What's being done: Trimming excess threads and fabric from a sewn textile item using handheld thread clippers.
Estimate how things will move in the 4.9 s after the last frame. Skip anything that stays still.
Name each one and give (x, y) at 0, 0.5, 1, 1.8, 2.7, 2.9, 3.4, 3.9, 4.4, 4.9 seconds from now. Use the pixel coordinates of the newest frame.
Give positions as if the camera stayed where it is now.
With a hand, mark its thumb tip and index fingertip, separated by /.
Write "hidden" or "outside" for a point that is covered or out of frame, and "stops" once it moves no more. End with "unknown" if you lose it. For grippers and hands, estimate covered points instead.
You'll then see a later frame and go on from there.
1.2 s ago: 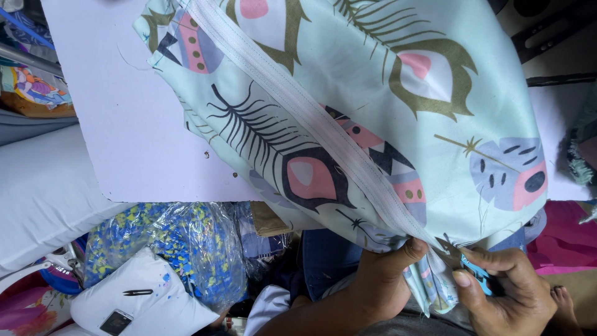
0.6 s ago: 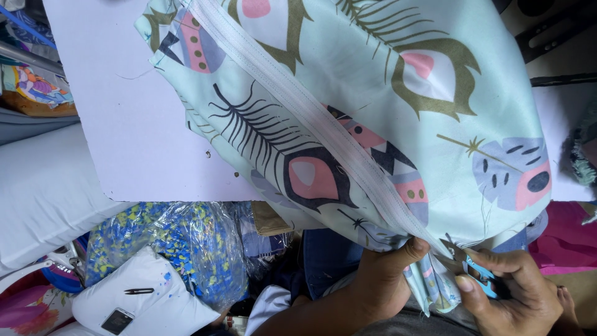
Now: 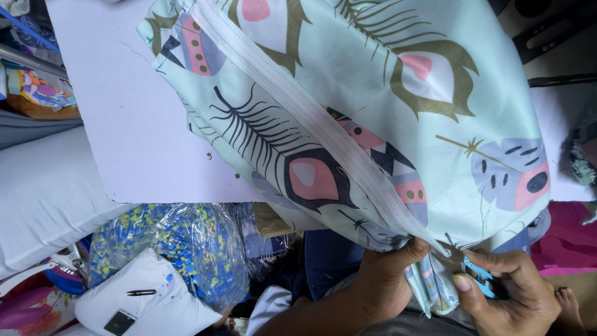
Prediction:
blue-handled thread clippers: (471, 268) (472, 269) (468, 266) (468, 264) (497, 254) (522, 232) (471, 213) (449, 221) (442, 219) (439, 218)
left hand: (427, 239)/(416, 207) (427, 240)/(415, 201) (426, 239)/(414, 199) (426, 239)/(412, 195) (420, 245)/(400, 202) (387, 253)/(383, 222) (356, 206)/(340, 170) (383, 193)/(364, 152) (380, 191)/(365, 156) (378, 190)/(352, 141)
right hand: (456, 273)/(472, 264) (458, 270)/(472, 263) (454, 270)/(470, 260) (455, 266)/(470, 261) (498, 260)/(501, 250) (533, 242)/(519, 217) (468, 219)/(471, 199) (425, 228)/(453, 206) (416, 223)/(447, 214) (423, 220)/(440, 214)

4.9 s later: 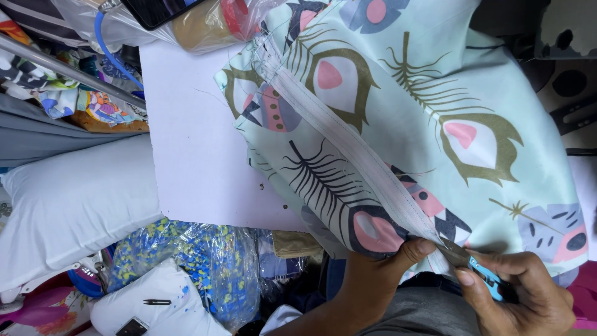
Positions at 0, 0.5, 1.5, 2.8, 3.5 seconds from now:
left hand: (427, 240)/(402, 192) (429, 241)/(404, 194) (427, 240)/(414, 206) (431, 244)/(412, 198) (435, 243)/(414, 197)

